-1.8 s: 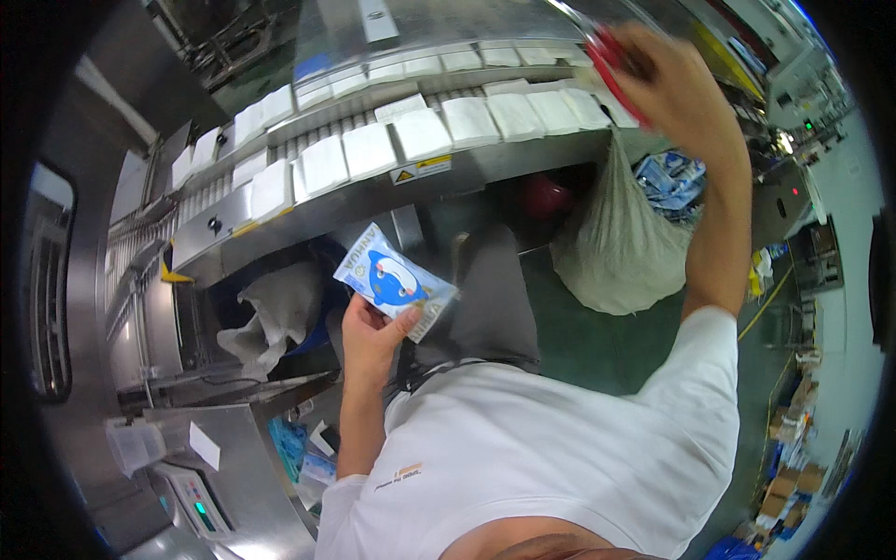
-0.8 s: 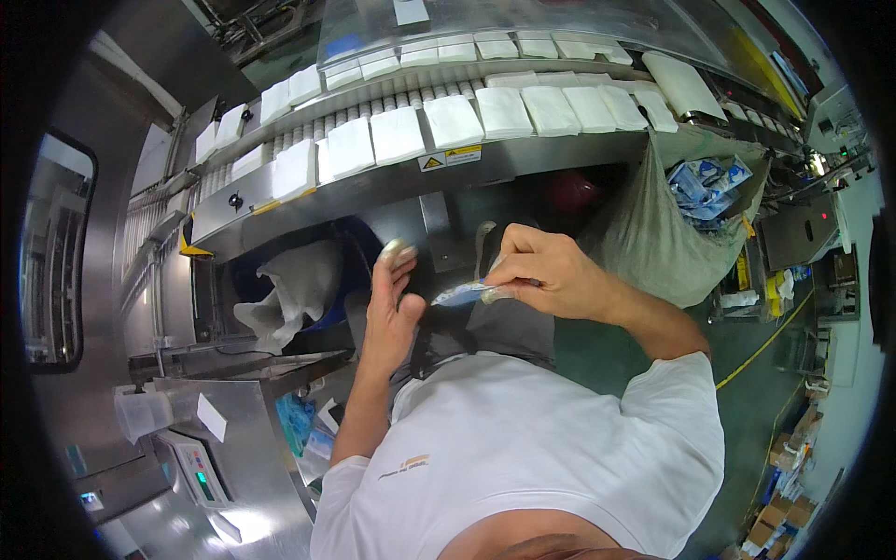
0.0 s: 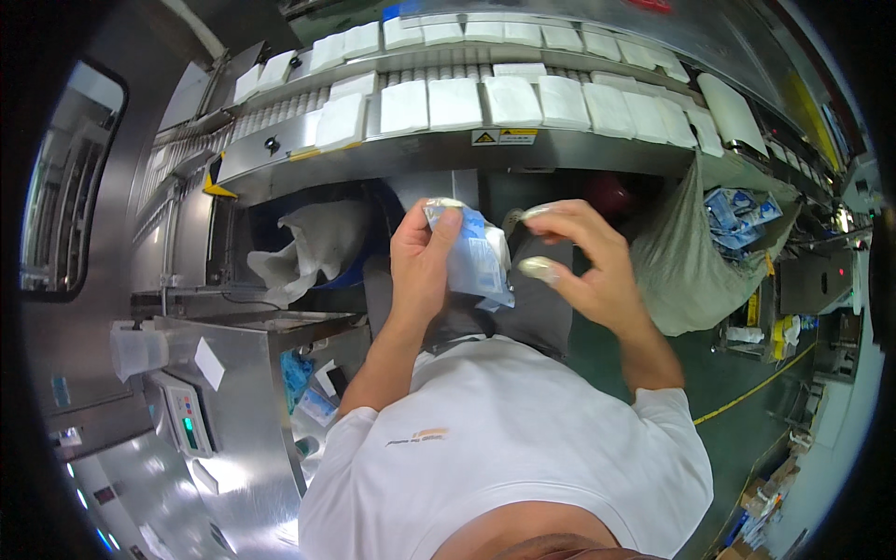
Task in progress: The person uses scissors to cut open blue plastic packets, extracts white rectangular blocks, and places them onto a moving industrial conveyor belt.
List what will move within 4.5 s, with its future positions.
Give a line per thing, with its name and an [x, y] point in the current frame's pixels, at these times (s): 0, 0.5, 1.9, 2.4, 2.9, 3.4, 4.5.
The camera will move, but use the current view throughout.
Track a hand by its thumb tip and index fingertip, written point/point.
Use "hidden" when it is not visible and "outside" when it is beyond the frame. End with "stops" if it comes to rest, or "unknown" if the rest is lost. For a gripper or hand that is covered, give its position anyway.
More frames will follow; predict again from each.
blue plastic packet: [476, 258] [493, 266] [462, 294] [490, 280] [734, 214] [747, 208] hidden
white rectangular block: [498, 248] [506, 249] [644, 61] hidden hidden hidden hidden
white rectangular block: [675, 122] [675, 122] [675, 122] [675, 122] [675, 122] [697, 120] [515, 166]
left hand: [450, 210]/[462, 215] [457, 222]/[470, 226] [441, 251]/[452, 260] [466, 250]/[476, 249] [539, 268]/[539, 244] [508, 284]/[504, 261] [507, 186]/[502, 171]
right hand: [539, 268]/[536, 228] [506, 260]/[509, 249] [648, 41]/[644, 37] [638, 100]/[634, 90] [726, 230]/[733, 230] [665, 157]/[690, 114] [546, 180]/[535, 158]

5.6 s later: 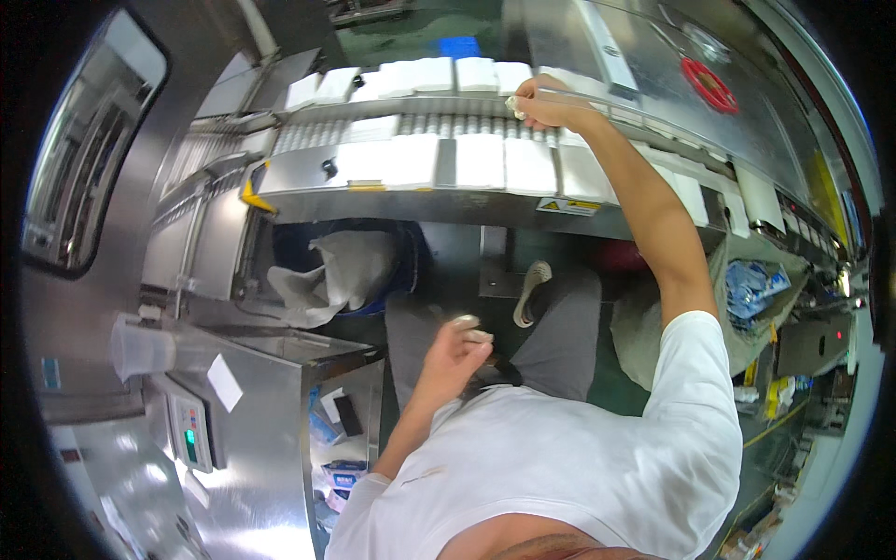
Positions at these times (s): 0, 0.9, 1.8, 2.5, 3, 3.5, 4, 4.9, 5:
white rectangular block: [372, 130] [464, 122] [446, 297] [460, 314] [474, 228] [560, 119] hidden hidden hidden
white rectangular block: hidden hidden [423, 122] [405, 106] [471, 222] [555, 115] hidden hidden hidden
left hand: [484, 348]/[475, 322] [448, 276]/[440, 247] [429, 300]/[414, 278] [455, 315]/[441, 294] [460, 227]/[442, 204] [474, 278]/[459, 250] [450, 315]/[438, 289] [428, 298]/[413, 271] [423, 287]/[408, 261]
right hand: [510, 98]/[525, 115] [484, 119]/[495, 115] [435, 125]/[448, 121] [426, 93]/[431, 101] [511, 226]/[490, 200] [578, 111]/[573, 114] [683, 148]/[683, 142] [400, 191]/[397, 167] [401, 192]/[396, 168]

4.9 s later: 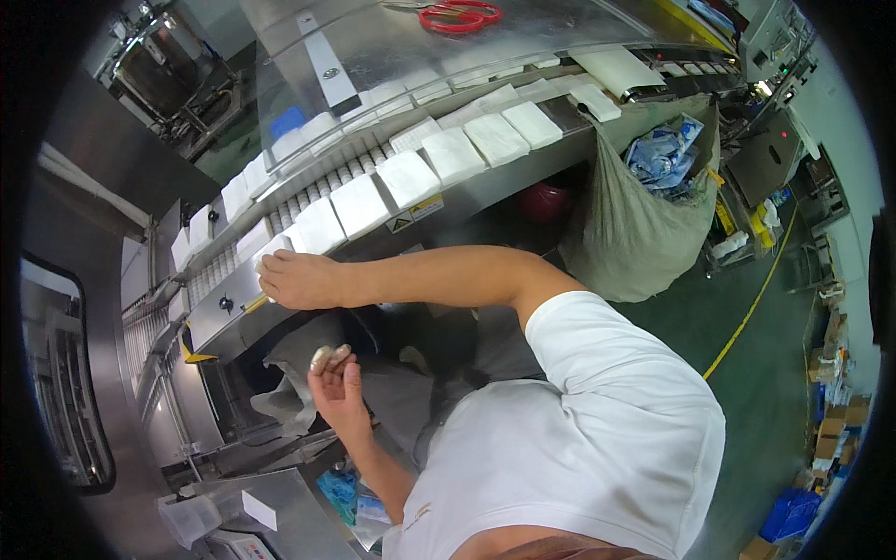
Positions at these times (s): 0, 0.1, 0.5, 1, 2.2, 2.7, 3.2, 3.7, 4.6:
white rectangular block: [533, 125] [533, 125] [533, 125] [533, 125] [558, 114] [495, 139] [486, 243] [453, 308] [427, 328]
left hand: [350, 367]/[326, 352] [339, 361]/[318, 347] [337, 371]/[316, 356] [359, 384]/[339, 370] [398, 359]/[382, 341] [405, 362]/[386, 343] [448, 267]/[498, 254] [442, 302]/[454, 281] [418, 323]/[428, 302]
right hand: [282, 295]/[267, 278] [283, 295]/[267, 279] [327, 212]/[301, 188] [523, 72]/[522, 58] [571, 149]/[553, 112] [527, 155]/[503, 138] [529, 265]/[503, 246] [472, 192]/[445, 144] [415, 202]/[385, 166]

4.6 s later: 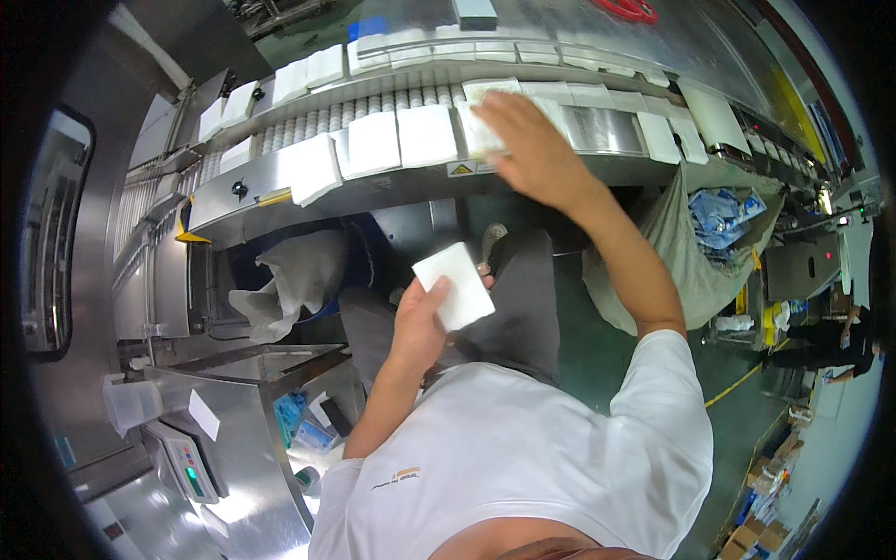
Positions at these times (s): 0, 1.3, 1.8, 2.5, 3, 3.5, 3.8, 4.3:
white rectangular block: [454, 286] [448, 304] [450, 305] [450, 304] [463, 310] [468, 273] [467, 277] [451, 291]
left hand: [447, 277]/[462, 258] [445, 295]/[455, 277] [451, 296]/[459, 278] [450, 294]/[458, 277] [461, 303]/[474, 284] [462, 271]/[471, 247] [467, 284]/[461, 252] [438, 295]/[428, 273]
right hand: [493, 154]/[481, 105] [620, 108]/[605, 81] [621, 118]/[617, 90] [663, 78]/[664, 73] [644, 159]/[633, 127] [520, 309]/[509, 254] [486, 302]/[481, 280] [477, 306]/[471, 281]

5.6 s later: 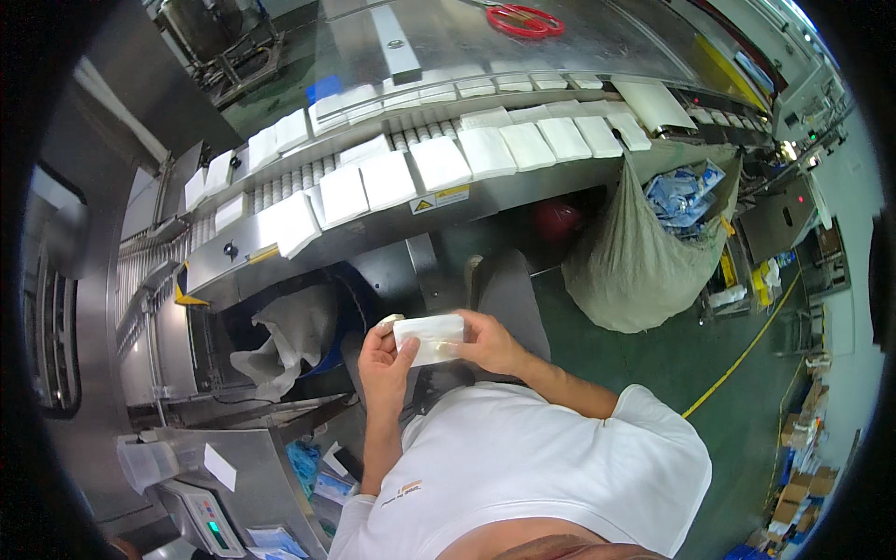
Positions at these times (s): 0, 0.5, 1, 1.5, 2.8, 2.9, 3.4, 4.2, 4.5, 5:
white rectangular block: [428, 339] [426, 341] [416, 340] [412, 344] [396, 335] [406, 338] [427, 341] [418, 349] stops
left hand: [415, 342]/[401, 322] [420, 346]/[404, 326] [416, 343]/[398, 324] [412, 344]/[396, 326] [389, 338]/[366, 319] [401, 340]/[379, 319] [419, 340]/[411, 327] [411, 346]/[401, 333] [415, 345]/[401, 330] [408, 340]/[405, 331]
right hand: [445, 352]/[437, 331] [445, 347]/[438, 334] [445, 344]/[436, 332] [440, 343]/[431, 329] [420, 342]/[410, 329] [429, 346]/[418, 332] [447, 349]/[438, 337] [438, 356]/[429, 345] stops

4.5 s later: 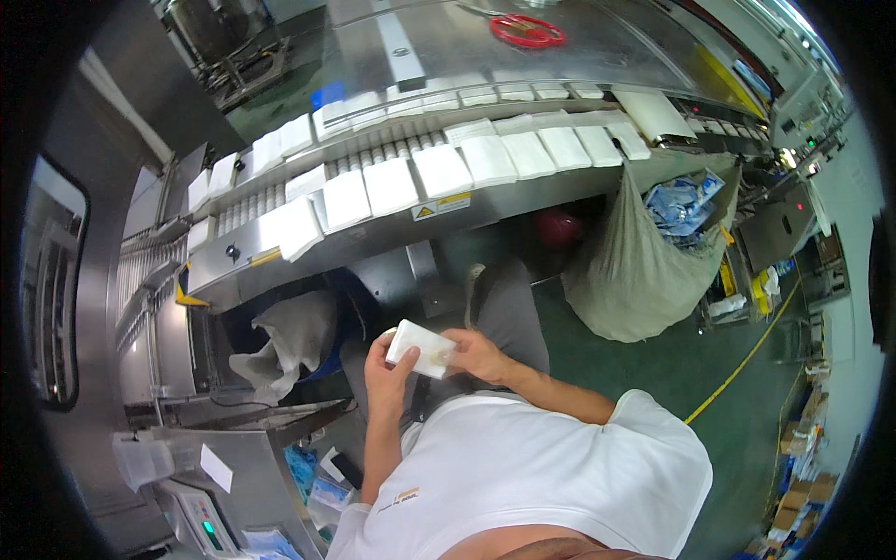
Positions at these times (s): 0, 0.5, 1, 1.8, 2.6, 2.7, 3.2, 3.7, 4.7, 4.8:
white rectangular block: [421, 349] [420, 350] [407, 356] [253, 465] stops
thin white paper slip: [216, 468] [216, 468] [216, 468] [213, 466] outside hidden hidden hidden hidden hidden
blue plastic packet: [266, 542] [266, 542] [266, 542] [266, 542] [266, 542] [266, 542] [273, 544] [241, 554] [406, 366] [400, 338]
left hand: [415, 350]/[401, 334] [409, 345]/[406, 335] [402, 345]/[395, 333] [226, 464]/[218, 473] outside outside [285, 539]/[269, 539] [225, 557]/[223, 559] [384, 372]/[378, 348] [371, 367]/[387, 342]
right hand: [439, 357]/[430, 347] [439, 357]/[431, 348] [442, 356]/[431, 344] [402, 371]/[392, 365] [404, 374]/[398, 369] [402, 378]/[392, 376] [388, 426]/[375, 423] [375, 450]/[357, 435] [431, 351]/[427, 344] [431, 326]/[425, 321]

